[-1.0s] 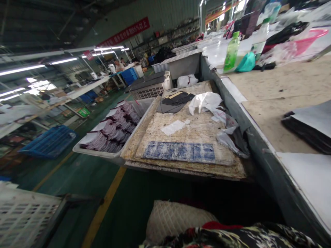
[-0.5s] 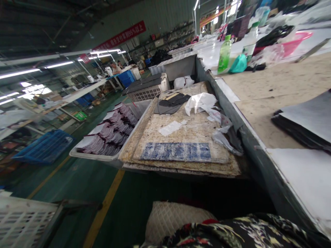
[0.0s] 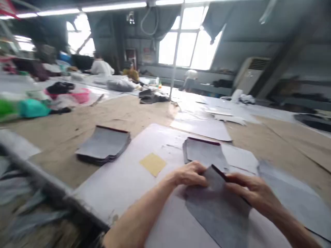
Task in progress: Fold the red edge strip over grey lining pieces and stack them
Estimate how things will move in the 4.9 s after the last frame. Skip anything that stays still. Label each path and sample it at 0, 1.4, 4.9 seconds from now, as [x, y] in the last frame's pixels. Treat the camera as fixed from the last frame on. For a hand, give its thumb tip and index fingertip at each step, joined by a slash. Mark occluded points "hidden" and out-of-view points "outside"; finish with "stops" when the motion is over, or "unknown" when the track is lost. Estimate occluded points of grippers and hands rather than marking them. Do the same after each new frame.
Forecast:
grey lining piece with red edge: [219, 207] [215, 150] hidden
left hand: [211, 186]/[210, 186] [189, 146]/[189, 150] unknown
right hand: [231, 186]/[227, 187] [214, 136]/[213, 135] unknown

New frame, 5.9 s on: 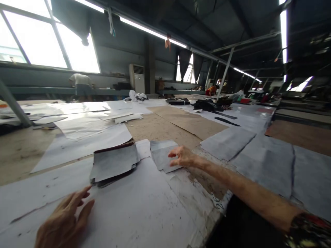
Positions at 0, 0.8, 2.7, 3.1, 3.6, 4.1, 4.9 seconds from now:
grey lining piece with red edge: [164, 155] [166, 151] [132, 221] outside outside outside outside
right hand: [170, 163]/[168, 157] [177, 162]/[176, 160] outside [116, 247]/[117, 234] [141, 198]/[137, 199] [140, 202]/[137, 205] [156, 187]/[152, 192]

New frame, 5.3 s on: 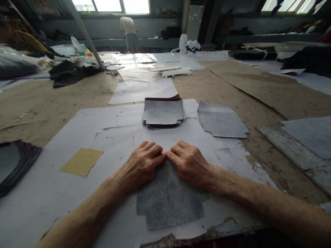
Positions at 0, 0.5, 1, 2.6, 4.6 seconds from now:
left hand: [159, 157]/[164, 160] [144, 158]/[156, 157] [142, 160]/[152, 159] [123, 158]/[133, 159] unknown
right hand: [173, 156]/[169, 160] [174, 159]/[165, 158] [167, 160]/[162, 160] [159, 160]/[141, 159] [163, 162]/[154, 161]

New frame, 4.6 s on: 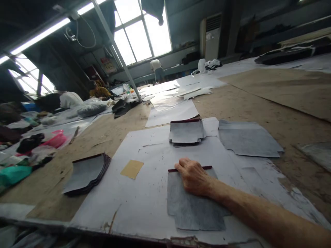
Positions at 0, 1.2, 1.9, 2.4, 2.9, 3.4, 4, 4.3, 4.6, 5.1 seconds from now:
grey lining piece with red edge: [195, 200] [195, 197] [195, 196] [186, 185] [186, 177] [181, 159] [189, 129] [187, 131] [186, 131] [186, 129]
right hand: [186, 175]/[179, 174] [185, 174]/[178, 173] [188, 171]/[188, 170] [191, 165]/[194, 170] [196, 157]/[203, 157] [192, 150]/[194, 152] [197, 124]/[198, 126] unknown

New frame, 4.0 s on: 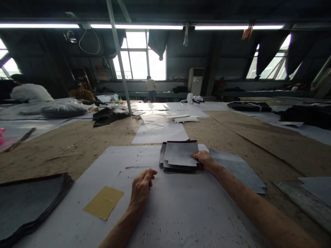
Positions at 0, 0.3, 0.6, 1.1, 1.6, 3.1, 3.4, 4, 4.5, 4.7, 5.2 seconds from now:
grey lining piece with red edge: [181, 154] [180, 155] [179, 156] [179, 153] [176, 157] [177, 151] [177, 156] [176, 157] [175, 156] [176, 157] [178, 155]
left hand: [154, 168]/[156, 173] [155, 169]/[157, 175] [155, 169]/[158, 176] [155, 170]/[159, 178] [157, 171]/[159, 179] [164, 159]/[166, 161] [163, 160]/[165, 162] [162, 155]/[160, 150] [163, 158]/[163, 154] [163, 159]/[163, 156] [162, 157]/[158, 153]

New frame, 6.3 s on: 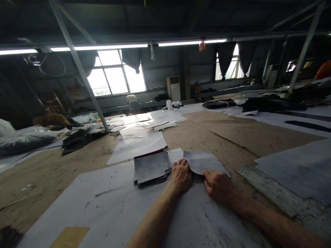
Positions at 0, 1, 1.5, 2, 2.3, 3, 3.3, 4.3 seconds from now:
grey lining piece with red edge: [205, 164] [214, 160] [250, 173] outside outside outside outside outside
left hand: [191, 168]/[192, 167] [196, 176]/[194, 174] [190, 175]/[191, 174] [146, 230]/[150, 214] [142, 232]/[151, 218] [139, 230]/[153, 225] stops
right hand: [207, 177]/[204, 179] [214, 151]/[218, 154] [242, 158]/[245, 159] outside [159, 229]/[156, 221] [170, 222]/[164, 220] [169, 226]/[166, 224] [175, 203]/[168, 207]

